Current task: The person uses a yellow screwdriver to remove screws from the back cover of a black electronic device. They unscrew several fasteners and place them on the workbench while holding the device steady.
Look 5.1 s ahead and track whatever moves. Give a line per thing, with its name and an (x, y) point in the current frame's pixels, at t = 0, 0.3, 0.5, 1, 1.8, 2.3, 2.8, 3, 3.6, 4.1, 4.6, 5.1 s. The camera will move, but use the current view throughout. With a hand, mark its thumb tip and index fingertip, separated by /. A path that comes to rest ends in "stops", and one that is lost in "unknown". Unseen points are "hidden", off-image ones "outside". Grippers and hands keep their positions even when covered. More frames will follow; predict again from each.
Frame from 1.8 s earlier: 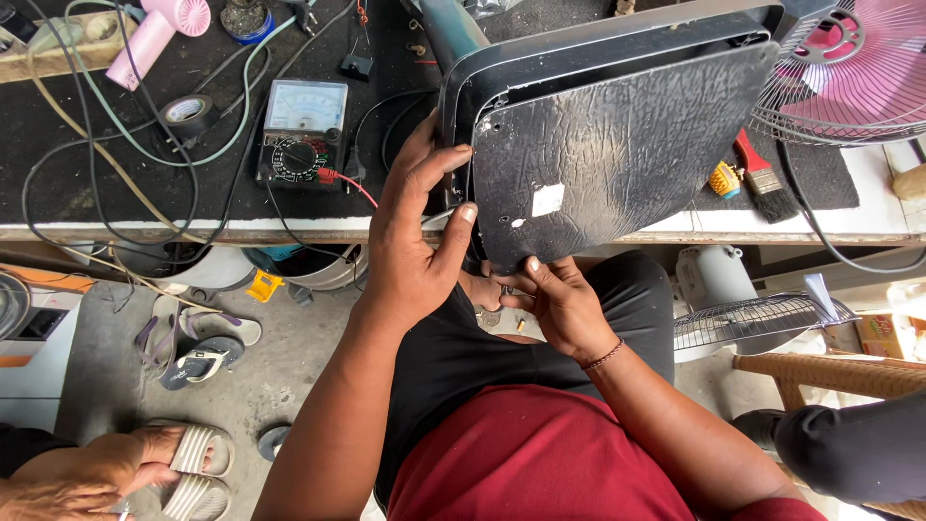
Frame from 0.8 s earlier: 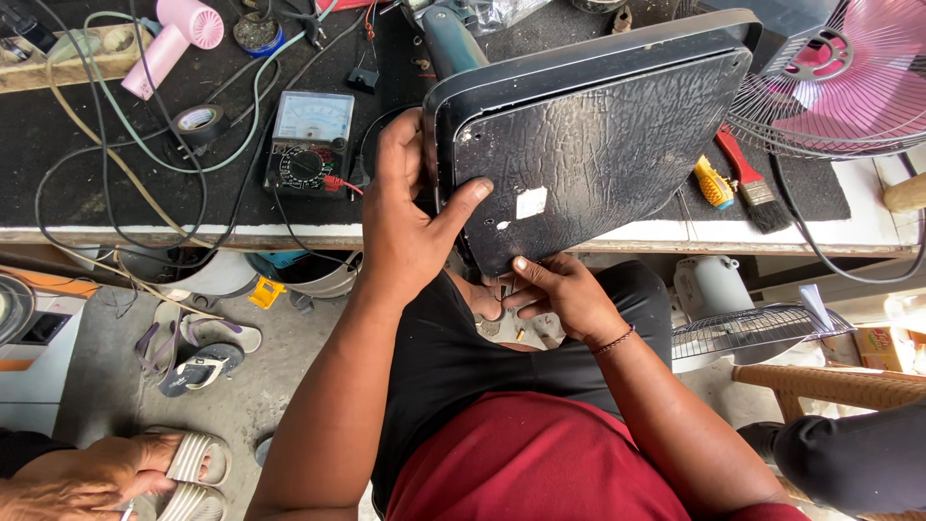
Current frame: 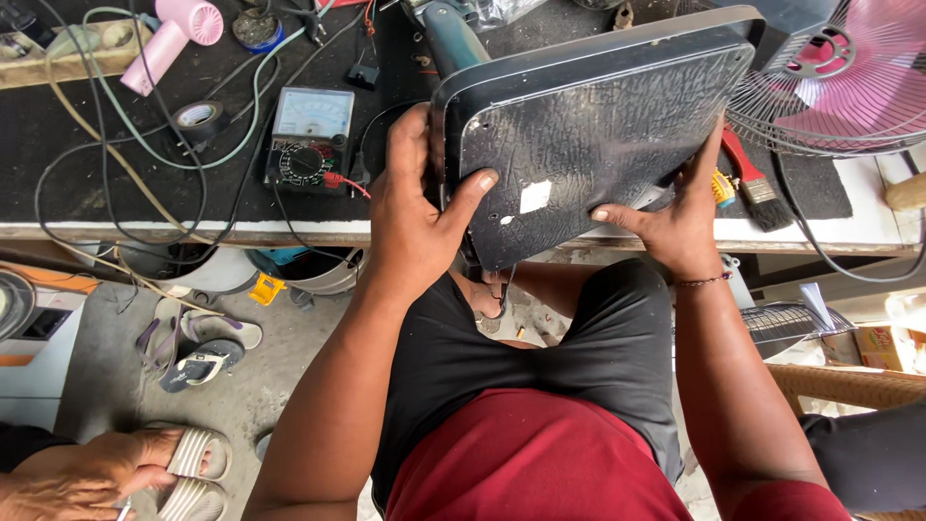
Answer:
black textured cover plate: (596, 149) (600, 151) (601, 153) (611, 153) (637, 147) (643, 164) (646, 169) (648, 169) (634, 150) (638, 143) stops
black fan base with stand: (582, 113) (585, 115) (582, 118) (590, 115) (606, 107) (602, 107) (604, 105) (606, 105) (610, 100) stops
left hand: (487, 176)/(440, 110) (497, 186)/(436, 96) (495, 236)/(413, 111) (496, 225)/(422, 121) (514, 224)/(458, 121) (492, 217)/(458, 132) (500, 209)/(458, 135) (501, 204)/(461, 140) (499, 211)/(460, 136) (514, 214)/(466, 134) stops
right hand: (600, 215)/(725, 116) (600, 208)/(719, 115) (597, 209)/(719, 115) (601, 206)/(724, 118) (615, 199)/(733, 126) (627, 202)/(720, 148) (628, 205)/(730, 145) (630, 205)/(735, 141) (620, 195)/(728, 123) (628, 188)/(739, 117) (629, 189)/(739, 117) (633, 184)/(748, 117)

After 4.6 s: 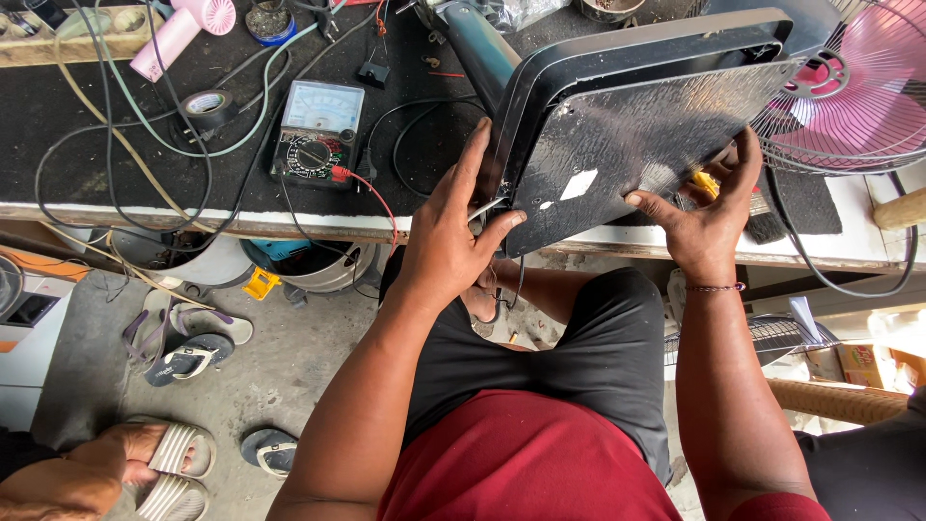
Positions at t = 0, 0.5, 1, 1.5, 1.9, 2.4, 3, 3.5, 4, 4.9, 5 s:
left hand: (525, 213)/(483, 130) (527, 213)/(484, 127) (516, 218)/(478, 124) (557, 149)/(513, 114) (558, 143)/(504, 132) (560, 150)/(502, 129) (554, 186)/(509, 102) (567, 154)/(503, 138) (567, 128)/(528, 57) (589, 108)/(544, 82) (590, 107)/(545, 81)
right hand: (631, 194)/(740, 128) (635, 190)/(748, 129) (630, 184)/(762, 108) (619, 188)/(755, 110) (620, 191)/(751, 110) (577, 215)/(603, 177) (530, 228)/(573, 177) stops

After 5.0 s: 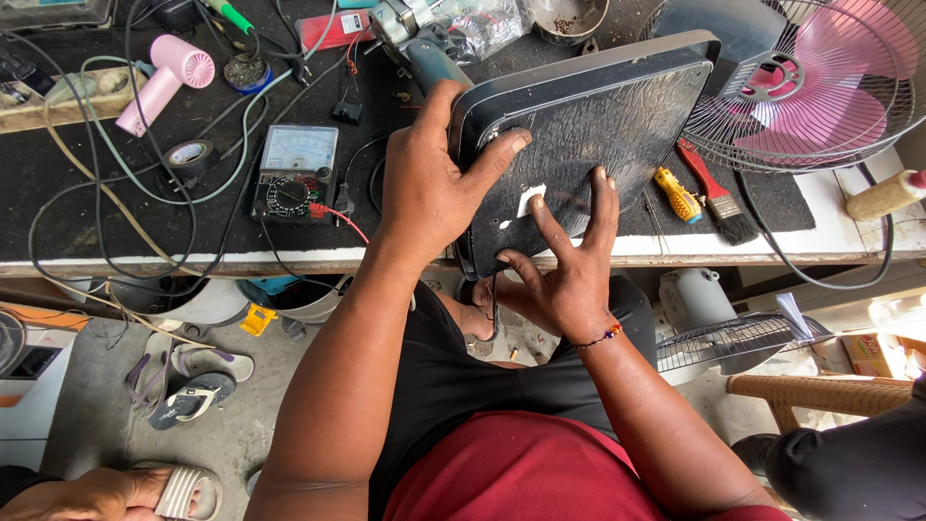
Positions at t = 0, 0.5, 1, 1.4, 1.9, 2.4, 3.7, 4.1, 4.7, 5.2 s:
black textured cover plate: (584, 162) (586, 161) (586, 162) (586, 160) (584, 156) (583, 158) (561, 165) (562, 169) (550, 171) (544, 171)
black fan base with stand: (573, 129) (576, 128) (575, 129) (576, 126) (574, 123) (574, 126) (550, 133) (552, 135) (539, 140) (534, 140)
left hand: (528, 137)/(484, 117) (528, 134)/(487, 116) (524, 131)/(486, 119) (526, 152)/(487, 98) (527, 169)/(471, 105) (527, 182)/(450, 89) (503, 188)/(436, 86) (503, 188)/(432, 94) stops
right hand: (502, 252)/(532, 202) (502, 249)/(533, 200) (503, 251)/(532, 201) (504, 250)/(536, 201) (505, 250)/(540, 197) (521, 262)/(549, 197) (807, 188)/(814, 190) (668, 206)/(668, 193) (490, 150)/(491, 143) (475, 149)/(484, 138)

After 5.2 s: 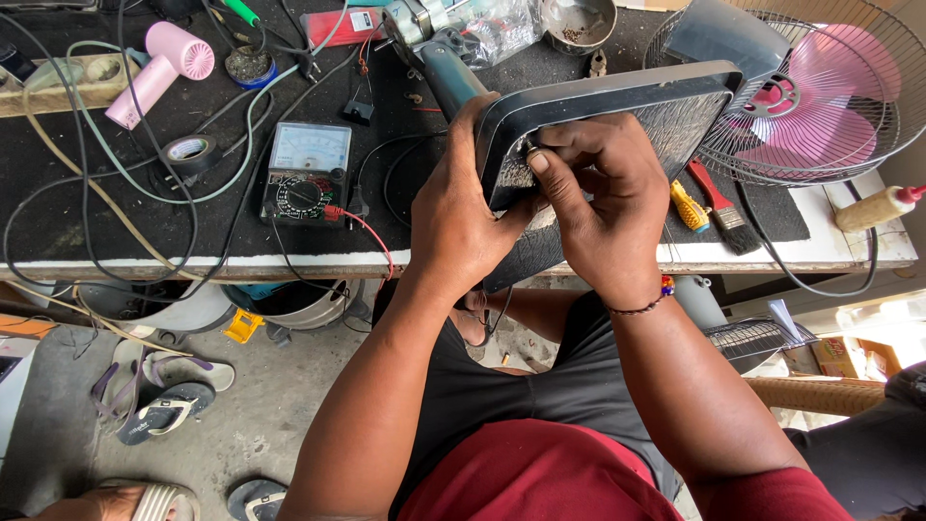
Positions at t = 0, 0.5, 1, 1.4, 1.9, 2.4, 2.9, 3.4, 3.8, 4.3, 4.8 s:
yellow screwdriver: (686, 205) (686, 205) (686, 205) (686, 205) (686, 205) (686, 205) (703, 194) (840, 213) (666, 252) (647, 233) (645, 245)
left hand: (544, 192)/(491, 101) (541, 188)/(488, 101) (539, 189)/(488, 100) (536, 190)/(490, 101) (536, 187)/(492, 102) (551, 198)/(498, 99) (546, 197)/(493, 98) (546, 198)/(491, 100) (545, 199)/(493, 99) (546, 200)/(491, 96) (551, 202)/(477, 79)
right hand: (537, 155)/(547, 144) (551, 150)/(549, 135) (535, 153)/(546, 147) (527, 153)/(547, 162) (528, 152)/(554, 164) (710, 195)/(722, 182) (707, 210)/(716, 195) (847, 241)/(848, 220) (665, 275)/(679, 235) (645, 254)/(660, 212) (642, 266)/(660, 222)

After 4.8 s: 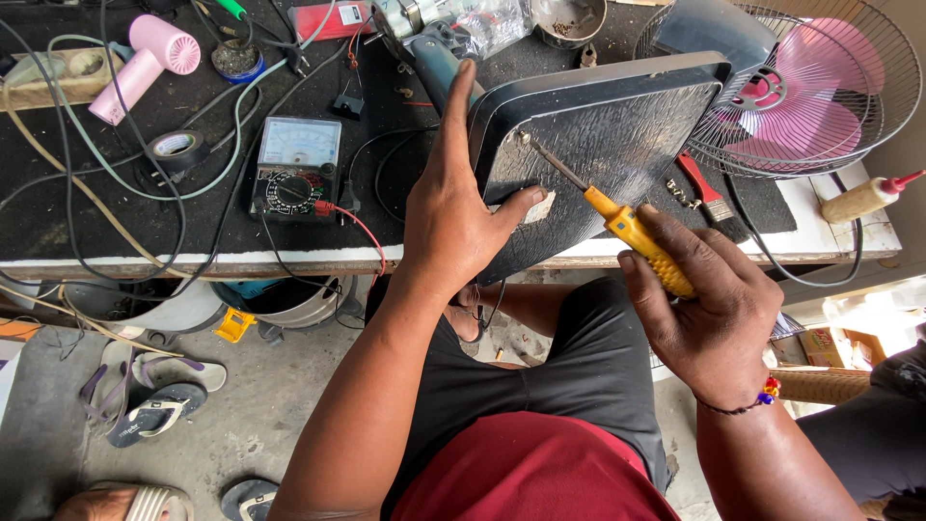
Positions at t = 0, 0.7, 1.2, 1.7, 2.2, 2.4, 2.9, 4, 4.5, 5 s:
yellow screwdriver: (634, 236) (719, 251) (615, 359) (685, 332) (674, 334) (678, 342) (641, 361) (665, 230) (660, 224) (681, 217)
left hand: (541, 195)/(466, 71) (551, 196)/(492, 112) (550, 304)/(575, 311) (535, 312)/(581, 266) (548, 314)/(597, 290) (546, 314)/(599, 301) (561, 336)/(605, 326) (554, 180)/(580, 146) (545, 176)/(579, 167) (531, 141)/(515, 74)
right hand: (631, 257)/(648, 213) (695, 274)/(702, 236) (627, 377)/(583, 359) (688, 349)/(657, 325) (662, 351)/(643, 326) (654, 355)/(631, 331) (638, 370)/(605, 356) (638, 282)/(655, 238) (631, 268)/(652, 227) (637, 260)/(653, 208)

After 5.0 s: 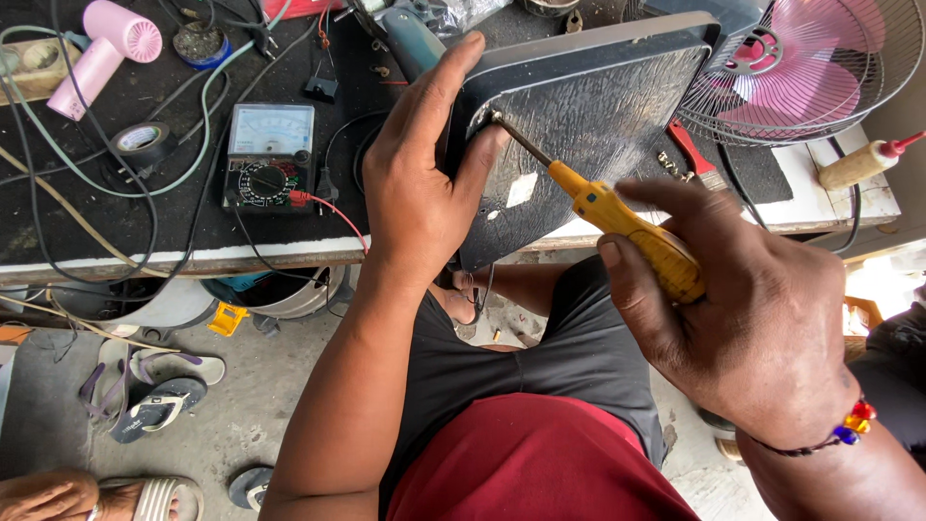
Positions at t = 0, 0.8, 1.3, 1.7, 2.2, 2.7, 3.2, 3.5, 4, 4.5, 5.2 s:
yellow screwdriver: (611, 217) (622, 216) (629, 213) (620, 211) (629, 215) (640, 202) (644, 195) (632, 212) (618, 220) (855, 210) (688, 161)
left hand: (499, 120)/(474, 47) (504, 124)/(473, 46) (504, 122)/(473, 46) (508, 120)/(478, 44) (506, 121)/(477, 43) (504, 122)/(475, 44) (505, 120)/(475, 44) (503, 122)/(478, 43) (506, 123)/(478, 44) (504, 168)/(433, 72) (489, 275)/(434, 229)
right hand: (614, 244)/(630, 187) (628, 286)/(687, 220) (636, 284)/(714, 212) (642, 269)/(662, 223) (639, 278)/(687, 229) (640, 290)/(715, 182) (666, 259)/(712, 185) (619, 285)/(710, 201) (613, 278)/(655, 218) outside/(914, 180) (675, 169)/(688, 173)

